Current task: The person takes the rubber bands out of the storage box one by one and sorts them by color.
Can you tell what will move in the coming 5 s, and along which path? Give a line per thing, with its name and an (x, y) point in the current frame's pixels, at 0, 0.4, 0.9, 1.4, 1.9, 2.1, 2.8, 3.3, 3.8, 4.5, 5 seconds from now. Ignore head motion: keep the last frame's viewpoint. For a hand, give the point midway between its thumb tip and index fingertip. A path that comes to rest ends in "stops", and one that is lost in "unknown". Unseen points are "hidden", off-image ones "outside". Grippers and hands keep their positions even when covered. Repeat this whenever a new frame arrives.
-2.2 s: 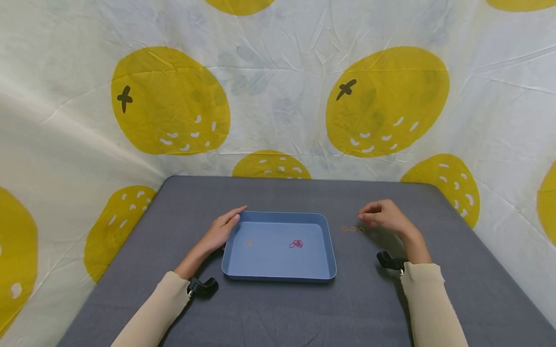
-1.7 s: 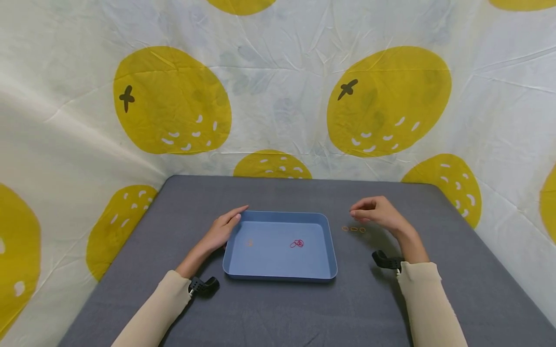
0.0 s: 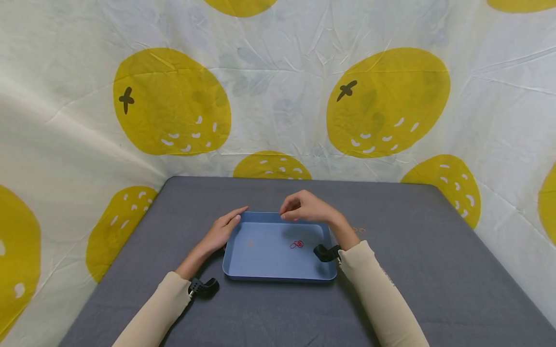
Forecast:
orange rubber band: (251, 242) (251, 242) (251, 242) (251, 242) (252, 242) (252, 243) (253, 244) (257, 242) (264, 236) (286, 228) (303, 222)
right hand: (287, 218) (278, 224) (271, 231) (260, 239) (255, 242) (256, 242) (257, 244) (261, 240) (269, 233) (291, 225) (310, 221)

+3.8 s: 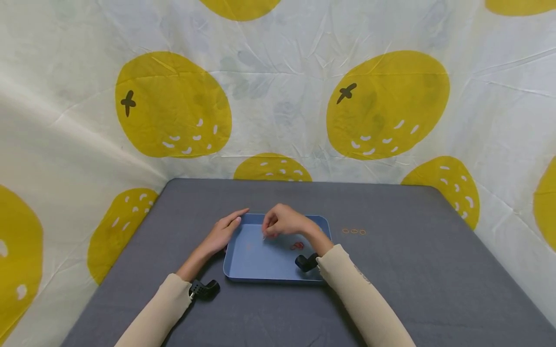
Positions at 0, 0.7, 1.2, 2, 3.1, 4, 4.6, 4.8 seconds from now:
orange rubber band: (264, 238) (286, 229) (303, 223) (332, 224) (364, 229) (371, 233) stops
right hand: (269, 235) (292, 226) (310, 222) (341, 223) (373, 227) (377, 233) stops

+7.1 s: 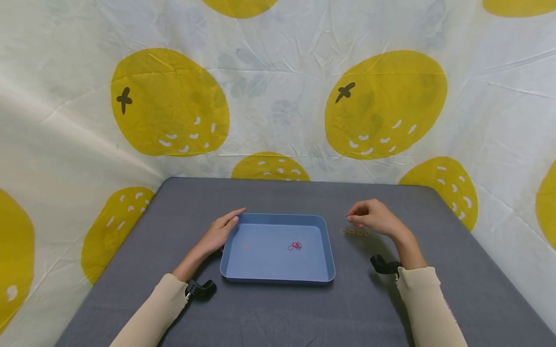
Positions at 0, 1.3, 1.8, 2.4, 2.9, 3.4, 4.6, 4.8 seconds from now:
orange rubber band: (247, 247) (247, 247) (247, 247) (247, 247) (246, 248) (247, 249) (254, 245) (256, 240)
right hand: (354, 220) (287, 221) (266, 231) (250, 245) (250, 248) (252, 249) (258, 243) (261, 238)

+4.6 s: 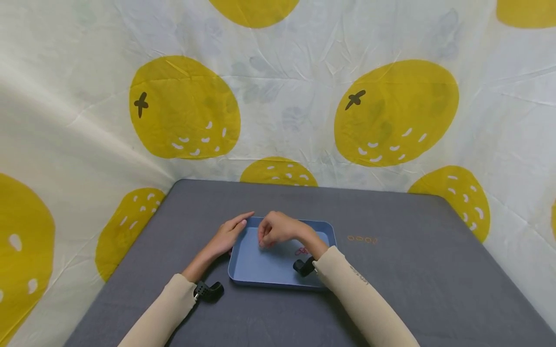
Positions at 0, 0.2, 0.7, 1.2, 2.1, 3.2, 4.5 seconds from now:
orange rubber band: (261, 248) (264, 243) (275, 234) (290, 229) (329, 225) (373, 232) (382, 241)
right hand: (266, 246) (268, 242) (279, 233) (297, 228) (336, 224) (381, 232) (389, 242)

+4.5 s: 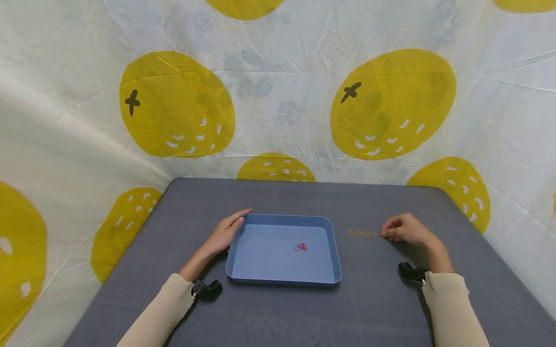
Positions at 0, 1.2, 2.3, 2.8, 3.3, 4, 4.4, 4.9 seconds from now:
right hand: (388, 236) (389, 236) (390, 229) (386, 224) (378, 222) (364, 223) (355, 225) (335, 227)

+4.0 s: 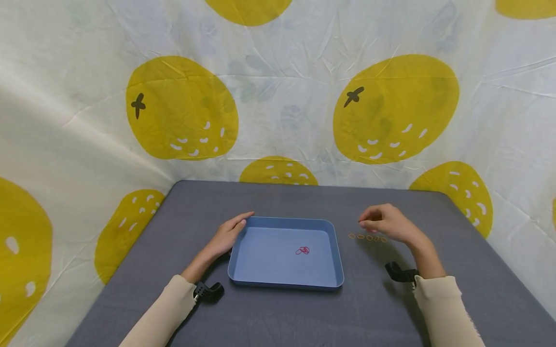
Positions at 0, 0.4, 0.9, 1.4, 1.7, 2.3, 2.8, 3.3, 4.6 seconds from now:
red rubber band: (299, 252) (299, 252) (299, 252) (299, 252) (299, 252) (298, 251) (296, 252) (295, 251) (289, 239)
right hand: (366, 226) (358, 227) (337, 229) (308, 234) (302, 246) (302, 252) (304, 251) (301, 251) (293, 238)

